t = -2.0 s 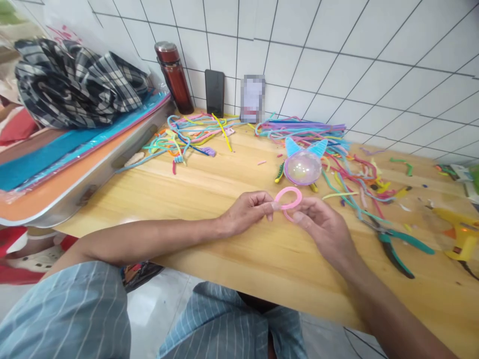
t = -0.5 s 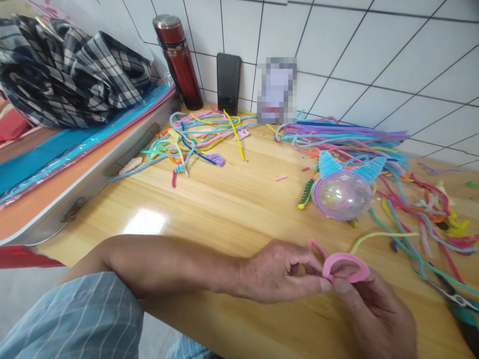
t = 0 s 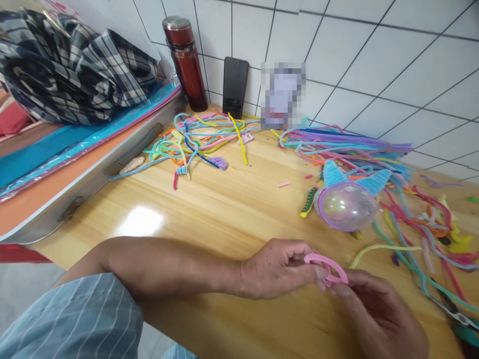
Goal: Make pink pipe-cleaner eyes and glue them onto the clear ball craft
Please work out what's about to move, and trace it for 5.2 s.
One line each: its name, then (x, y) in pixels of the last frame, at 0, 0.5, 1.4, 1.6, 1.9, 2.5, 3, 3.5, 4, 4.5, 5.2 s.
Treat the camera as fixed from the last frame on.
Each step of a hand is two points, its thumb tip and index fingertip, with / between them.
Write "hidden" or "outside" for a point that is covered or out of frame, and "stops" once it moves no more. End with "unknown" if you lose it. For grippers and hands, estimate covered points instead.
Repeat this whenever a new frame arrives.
pink pipe-cleaner eye loop: (326, 268) (318, 277) (314, 282) (314, 284) (309, 278) (320, 275) (320, 272) (325, 262) (326, 268) (328, 266) (326, 262)
left hand: (337, 275)/(322, 279) (332, 280)/(335, 293) (336, 289)/(326, 288) (341, 291)/(326, 297) (352, 304)/(317, 296) (327, 272)/(325, 264) (328, 266)/(318, 258) (324, 264)/(318, 249) (321, 265)/(321, 255) (306, 268)/(306, 253) (322, 264)/(314, 252)
right hand: (334, 280)/(335, 276) (332, 287)/(326, 282) (335, 302)/(324, 290) unknown

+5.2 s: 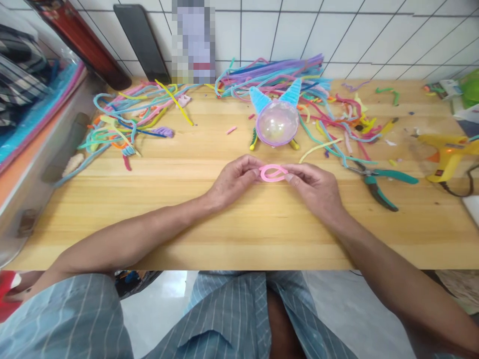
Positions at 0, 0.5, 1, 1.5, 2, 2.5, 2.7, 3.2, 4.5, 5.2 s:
pink pipe-cleaner eye loop: (272, 175) (271, 172) (272, 175) (257, 161) stops
left hand: (267, 172)/(264, 170) (269, 174)/(271, 162) (272, 175)/(273, 167) (265, 184)/(271, 169) (263, 183)/(267, 185) (262, 179)/(267, 183) (264, 180)/(266, 184) (263, 184)/(269, 187) (269, 182)/(270, 165) (277, 179)/(268, 183)
right hand: (283, 175)/(277, 168) (284, 174)/(281, 159) (283, 176)/(277, 167) (284, 174)/(282, 170) (287, 177)/(282, 171) (286, 169)/(278, 167) (286, 172)/(278, 169) (286, 175)/(281, 172) (290, 170)/(284, 166) (286, 174)/(279, 172)

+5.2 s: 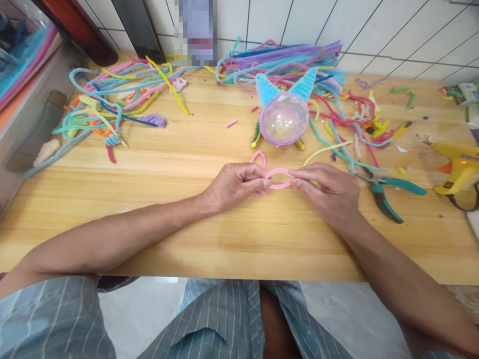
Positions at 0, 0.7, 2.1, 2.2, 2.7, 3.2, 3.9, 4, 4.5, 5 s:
pink pipe-cleaner eye loop: (279, 178) (278, 177) (278, 178) (278, 178) (278, 178) (277, 178) (277, 173) (280, 172) (285, 167) (287, 163)
pink pipe-cleaner eye loop: (258, 161) (258, 161) (258, 161) (258, 161) (258, 161) (258, 161) (258, 161) (258, 161) (264, 162) (270, 164)
left hand: (280, 185)/(269, 186) (274, 188)/(276, 166) (273, 186)/(281, 169) (273, 185)/(280, 168) (273, 186)/(281, 169) (272, 185)/(280, 168) (273, 184)/(275, 163) (267, 172)/(267, 159) (255, 169)/(251, 166) (261, 174)/(259, 169)
right hand: (290, 178)/(282, 176) (290, 177)/(283, 170) (286, 179)/(281, 172) (285, 179)/(281, 171) (285, 180)/(281, 172) (284, 180)/(280, 172) (287, 176)/(283, 168) (288, 174)/(286, 166) (292, 168)/(290, 163) (293, 163)/(295, 160)

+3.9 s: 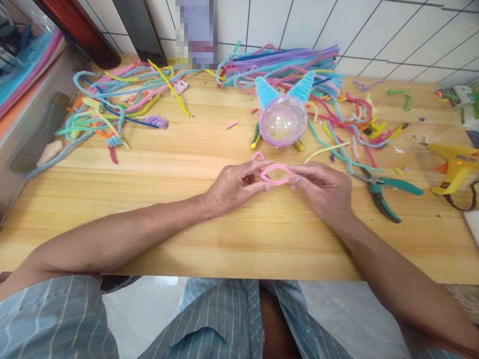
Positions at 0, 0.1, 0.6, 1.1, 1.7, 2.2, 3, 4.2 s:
pink pipe-cleaner eye loop: (277, 174) (279, 173) (285, 167) (287, 164) (295, 156) (297, 155) (290, 161) (293, 159)
pink pipe-cleaner eye loop: (258, 160) (258, 160) (264, 163) (270, 165) (283, 189) (285, 181) (290, 164) (294, 162)
left hand: (272, 184)/(274, 163) (266, 173)/(267, 160) (254, 170)/(251, 167) (261, 174)/(259, 169) (271, 198)/(276, 186) (274, 191)/(268, 188) (301, 174)/(286, 162) (303, 161)/(292, 167)
right hand: (286, 176)/(283, 168) (288, 174)/(285, 166) (291, 168)/(289, 163) (292, 164)/(294, 161) (300, 157)/(305, 159) (307, 158)/(309, 159) (299, 166)/(302, 169) (299, 165)/(291, 152)

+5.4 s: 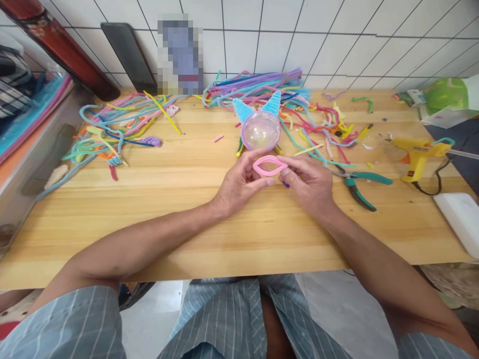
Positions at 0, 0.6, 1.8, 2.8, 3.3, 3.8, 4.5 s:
left hand: (278, 181)/(270, 154) (283, 186)/(274, 161) (281, 180)/(271, 161) (280, 182)/(274, 167) (280, 181)/(275, 165) (272, 166)/(270, 178) (269, 159)/(266, 170)

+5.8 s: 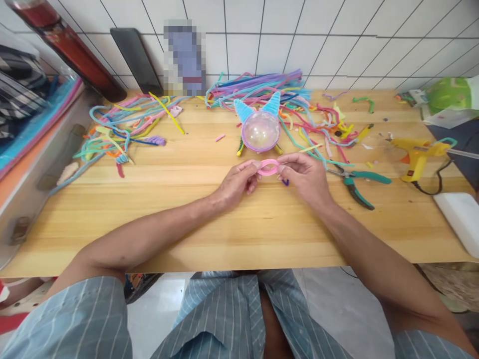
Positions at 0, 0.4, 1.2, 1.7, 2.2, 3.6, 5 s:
pink pipe-cleaner eye loop: (269, 167) (270, 167) (268, 163) (270, 159) (270, 162) (265, 167) (273, 154)
pink pipe-cleaner eye loop: (267, 169) (262, 167) (236, 166) (239, 172) hidden hidden (239, 172)
left hand: (265, 160)/(258, 174) (256, 165)/(250, 172) (227, 171)/(233, 170) (239, 169)/(241, 169) (268, 177)/(269, 148) (263, 174)/(263, 160) (240, 146)/(235, 149)
right hand: (274, 168)/(276, 164) (274, 166)/(278, 164) (274, 163)/(274, 157) (277, 159)/(279, 156) (278, 161)/(279, 158) (272, 168)/(271, 166) (282, 157)/(283, 153)

